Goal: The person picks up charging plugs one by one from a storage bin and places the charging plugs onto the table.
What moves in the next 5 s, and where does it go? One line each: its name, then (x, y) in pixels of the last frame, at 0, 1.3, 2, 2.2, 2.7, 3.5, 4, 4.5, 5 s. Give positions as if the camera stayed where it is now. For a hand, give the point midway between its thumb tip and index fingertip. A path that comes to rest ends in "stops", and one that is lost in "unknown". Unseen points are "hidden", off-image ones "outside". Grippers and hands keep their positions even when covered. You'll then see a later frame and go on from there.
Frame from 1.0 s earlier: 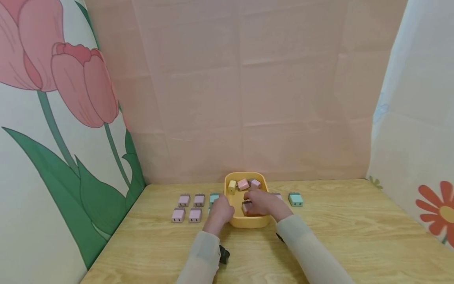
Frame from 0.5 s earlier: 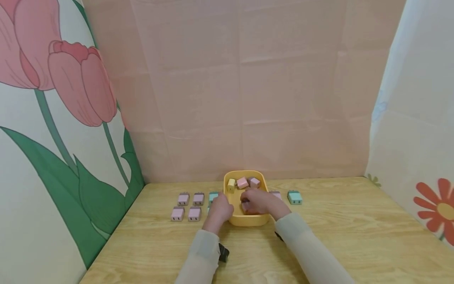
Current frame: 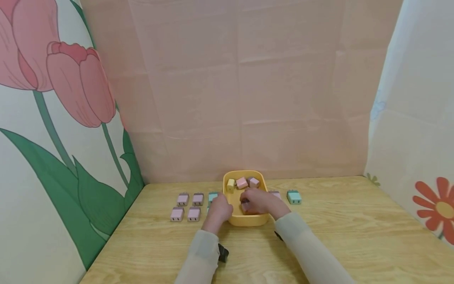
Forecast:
purple charging plug: hidden (248, 201) (258, 186) (267, 182) (291, 177) (309, 185) (313, 189) (313, 191) (312, 194)

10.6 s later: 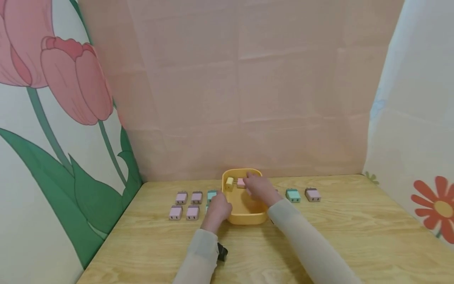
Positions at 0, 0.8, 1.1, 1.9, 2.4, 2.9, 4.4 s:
purple charging plug: hidden (266, 180) (273, 184) (277, 207) (276, 209) stops
right hand: (259, 187) (275, 183) (283, 188) (289, 208) (289, 210) (290, 210) (289, 213)

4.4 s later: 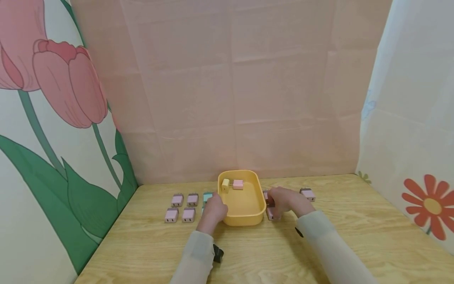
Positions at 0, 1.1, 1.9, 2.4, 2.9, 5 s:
right hand: (284, 213) (283, 211) (279, 198) (271, 189) (259, 186) (437, 187)

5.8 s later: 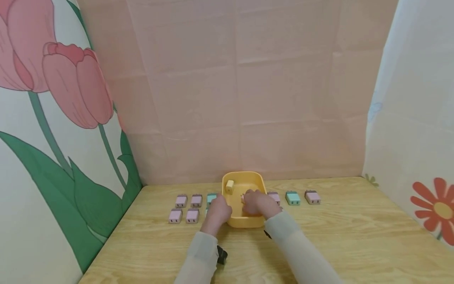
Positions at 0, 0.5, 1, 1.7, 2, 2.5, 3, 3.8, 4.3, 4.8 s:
pink charging plug: hidden hidden hidden (245, 202) (245, 203) (245, 204) (245, 203) (246, 195) (254, 188) (278, 190)

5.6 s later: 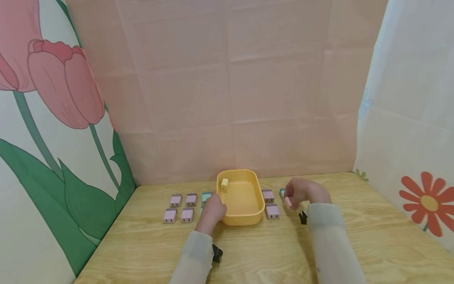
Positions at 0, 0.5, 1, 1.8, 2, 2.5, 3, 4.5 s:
right hand: (302, 204) (304, 207) (304, 208) (304, 208) (304, 208) (303, 206) (302, 200) (265, 183)

